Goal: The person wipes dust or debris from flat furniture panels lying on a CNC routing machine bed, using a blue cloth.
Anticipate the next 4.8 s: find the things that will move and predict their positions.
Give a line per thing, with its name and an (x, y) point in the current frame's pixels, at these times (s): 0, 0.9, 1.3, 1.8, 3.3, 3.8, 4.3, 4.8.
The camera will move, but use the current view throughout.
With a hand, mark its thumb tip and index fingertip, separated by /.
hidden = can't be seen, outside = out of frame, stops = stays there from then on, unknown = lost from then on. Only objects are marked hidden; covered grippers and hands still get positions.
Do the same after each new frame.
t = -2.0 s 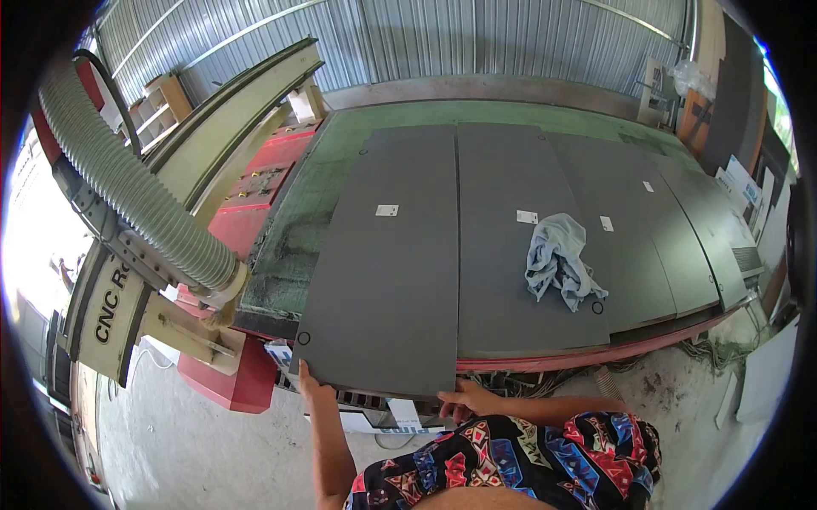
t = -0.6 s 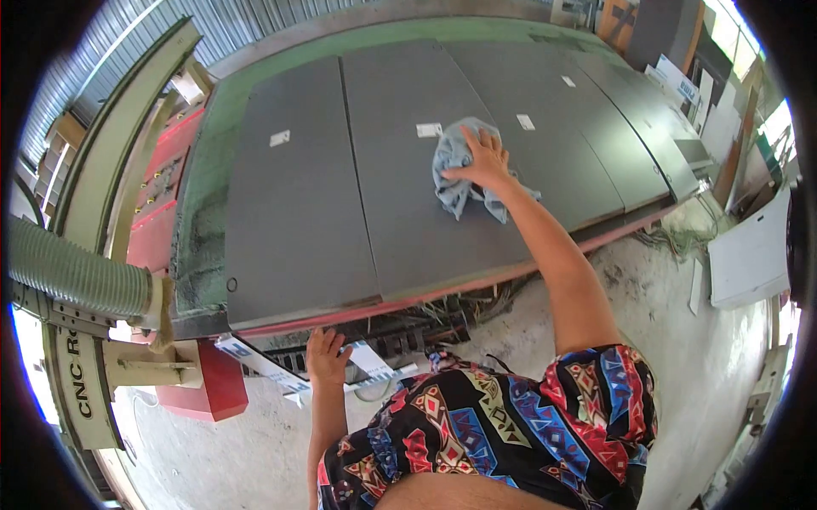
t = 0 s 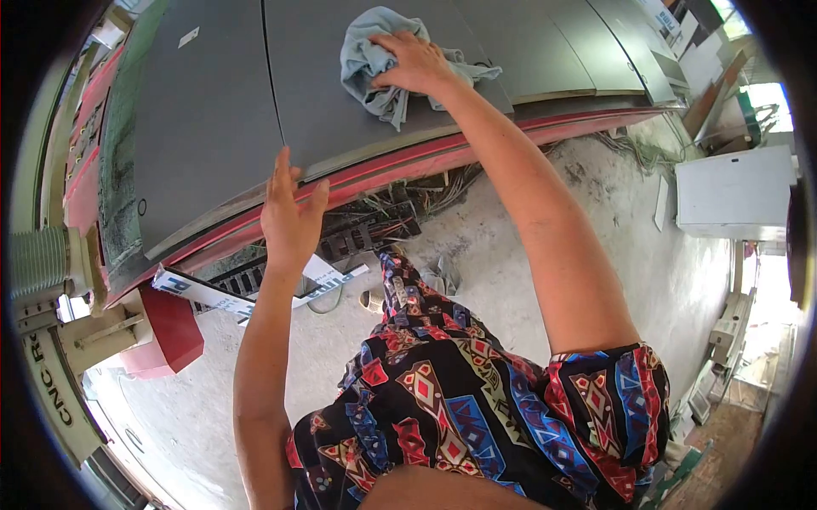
light blue cloth: (387, 64) (323, 148) (406, 62) (459, 17) (539, 79) (465, 221) (418, 285) (421, 287)
dark grey panel with label: (377, 57) (368, 4) outside outside outside (314, 43) (295, 99) (287, 107)
left hand: (321, 183)/(289, 154) (281, 210)/(263, 207) (328, 169)/(324, 171) (344, 165)/(331, 157) (251, 216)/(255, 224) (198, 318)/(198, 313) (244, 352)/(254, 335) (317, 346)/(318, 339)
right hand: (376, 82)/(373, 38) (347, 177)/(301, 183) (427, 81)/(386, 70) (459, 1)/outside (517, 59)/(470, 44) (501, 225)/(443, 219) (395, 271)/(382, 286) (426, 296)/(378, 287)

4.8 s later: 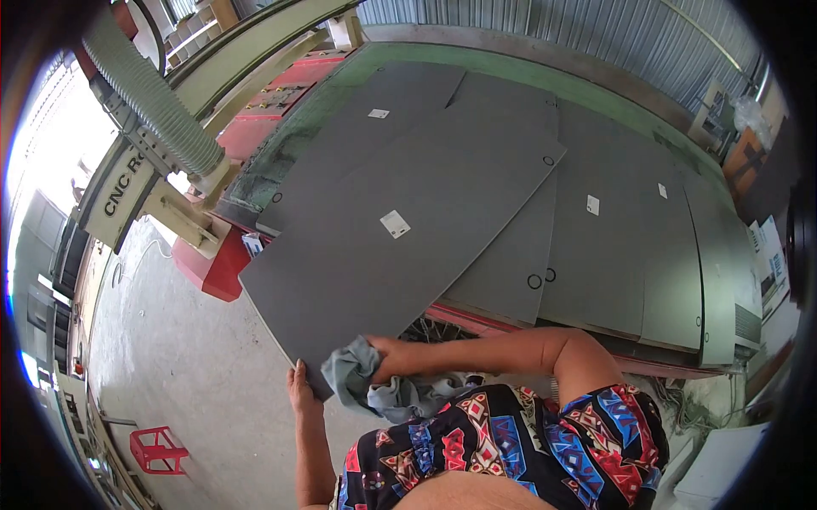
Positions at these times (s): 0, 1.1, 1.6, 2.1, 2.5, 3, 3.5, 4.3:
light blue cloth: (370, 379) (507, 194) (523, 131) (508, 164) (331, 244) (320, 226) (444, 118) (466, 152)
right hand: (366, 382)/(350, 359) (505, 189)/(493, 173) (527, 127)/(533, 106) (502, 182)/(505, 159) (338, 274)/(317, 250) (309, 264)/(295, 242) (430, 129)/(434, 106) (458, 174)/(453, 145)

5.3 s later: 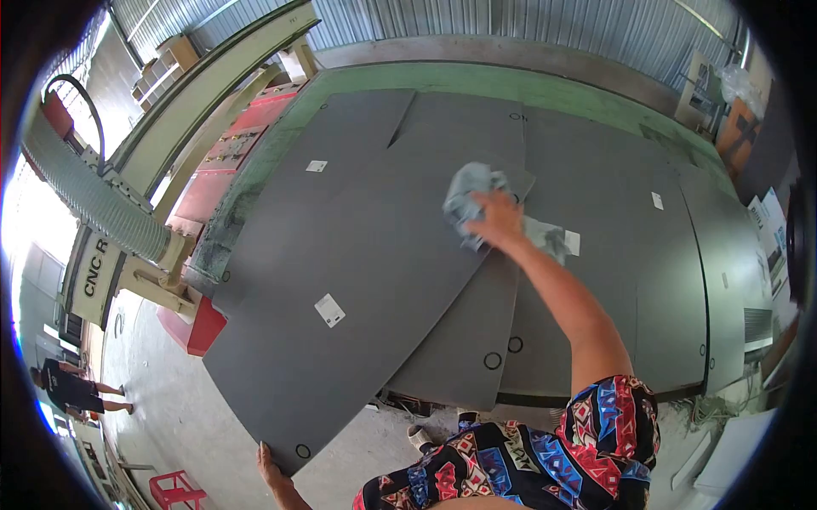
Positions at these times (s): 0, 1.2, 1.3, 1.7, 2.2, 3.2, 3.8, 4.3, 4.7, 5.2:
light blue cloth: (481, 207) (370, 178) (347, 196) (258, 317) (282, 407) (493, 161) (359, 191) (429, 232) (475, 303) (414, 448)
dark grey panel with label: (345, 300) (341, 306) (341, 303) (337, 305) (338, 299) (342, 297) (342, 303) (343, 295) (334, 304) (326, 314)
left hand: (261, 444)/(265, 439) (263, 448)/(267, 442) (263, 446)/(267, 442) (257, 444)/(267, 438) (249, 444)/(268, 431) (259, 442)/(267, 437) (259, 442)/(267, 438) (257, 445)/(260, 436) (264, 433)/(236, 417) (264, 448)/(257, 432)
right hand: (469, 227)/(474, 194) (359, 201)/(349, 173) (343, 220)/(331, 193) (261, 354)/(240, 334) (304, 445)/(276, 438) (470, 171)/(483, 147) (343, 217)/(339, 187) (417, 262)/(407, 229) (468, 322)/(468, 294) (419, 458)/(415, 432)

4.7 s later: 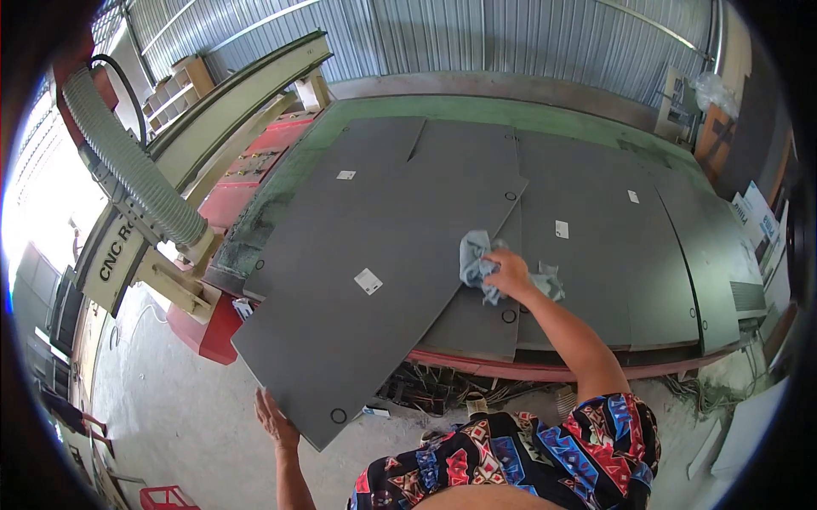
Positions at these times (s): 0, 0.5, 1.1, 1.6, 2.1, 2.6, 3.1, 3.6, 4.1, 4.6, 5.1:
light blue cloth: (490, 266) (447, 405) (387, 429) (293, 372) (267, 305) (257, 306) (319, 381) (349, 416) (357, 431) (357, 442) (386, 408)
dark grey panel with label: (370, 278) (373, 273) (370, 301) (520, 178) (498, 123) (395, 111) (331, 208) (297, 251) (303, 279) (308, 293) (311, 295)
left hand: (292, 408)/(267, 388) (294, 419)/(293, 395) (272, 403)/(267, 386) (514, 274)/(440, 204) (593, 110)/(481, 31) (388, 64)/(306, 64) (246, 306)/(235, 243) (189, 375)/(174, 338) (214, 400)/(206, 376) (230, 409)/(231, 391) (232, 414)/(234, 400)
right hand: (486, 282)/(484, 260) (452, 413)/(446, 390) (377, 397)/(356, 393) (337, 311)/(269, 325) (327, 212)/(237, 214) (265, 267)/(235, 260) (312, 333)/(289, 333) (355, 390)/(336, 395) (356, 404)/(340, 410) (357, 415)/(344, 420) (380, 363)/(365, 371)

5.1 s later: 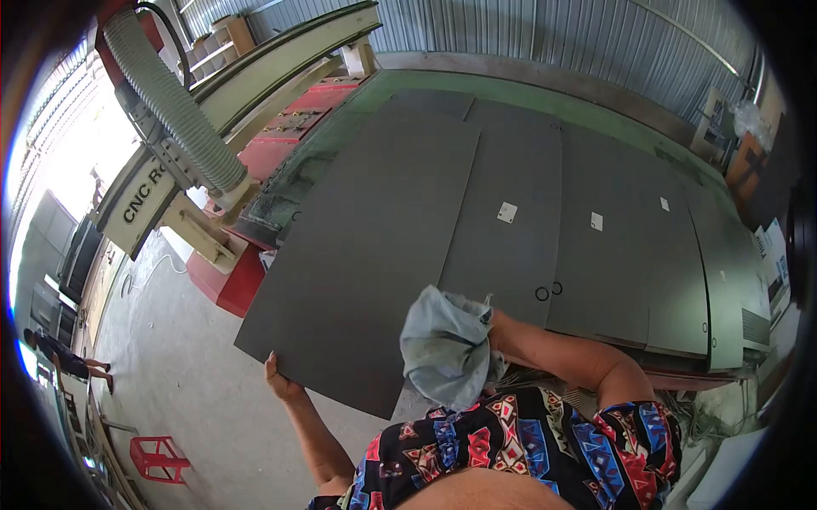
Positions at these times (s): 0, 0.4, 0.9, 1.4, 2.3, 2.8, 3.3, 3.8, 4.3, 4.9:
light blue cloth: (447, 347) (360, 339) (372, 283) (435, 193) (292, 301) (361, 163) (445, 135) (424, 179) (310, 337) (412, 213)
dark grey panel with label: (370, 242) (384, 235) (389, 242) (370, 260) (376, 243) (369, 254) (375, 251) (371, 248) (375, 245) (369, 249)
left hand: (271, 357)/(275, 342) (265, 359)/(276, 340) (262, 367)/(270, 353) (243, 377)/(261, 357) (239, 389)/(262, 362) (257, 389)/(261, 376) (277, 382)/(268, 377) (256, 373)/(263, 359) (250, 379)/(260, 355) (259, 374)/(267, 360)
right hand: (447, 303)/(431, 310) (349, 388)/(320, 357) (385, 322)/(363, 299) (422, 209)/(424, 171) (316, 346)/(280, 327) (354, 180)/(352, 161) (426, 142)/(440, 127) (413, 195)/(416, 170) (329, 384)/(297, 362) (419, 241)/(407, 213)

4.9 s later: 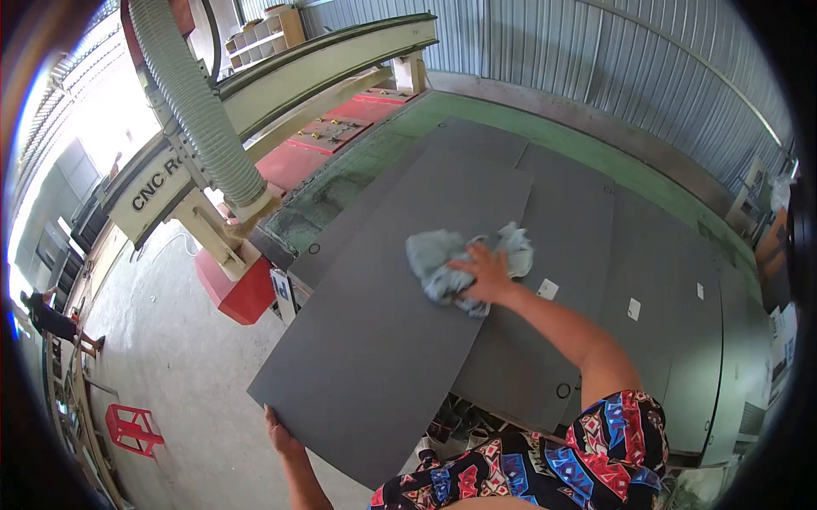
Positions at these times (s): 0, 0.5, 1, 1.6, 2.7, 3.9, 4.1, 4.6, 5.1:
light blue cloth: (457, 266) (458, 193) (342, 298) (456, 289) (520, 196) (382, 267) (356, 348) (516, 279) (602, 404)
dark grey panel with label: (402, 293) (397, 298) (418, 285) (417, 287) (404, 281) (420, 276) (421, 273) (419, 283) (421, 297)
left hand: (266, 406)/(276, 393) (266, 408)/(275, 396) (264, 404)/(276, 390) (283, 419)/(297, 403) (285, 406)/(283, 403) (276, 394)/(277, 393) (266, 394)/(275, 388) (285, 410)/(258, 397) (306, 418)/(299, 395)
right hand: (460, 299)/(452, 265) (437, 207)/(447, 183) (337, 344)/(322, 307) (449, 324)/(442, 290) (502, 201)/(517, 181) (370, 306)/(362, 270) (360, 395)/(336, 367) (515, 292)/(511, 275) (614, 401)/(631, 365)

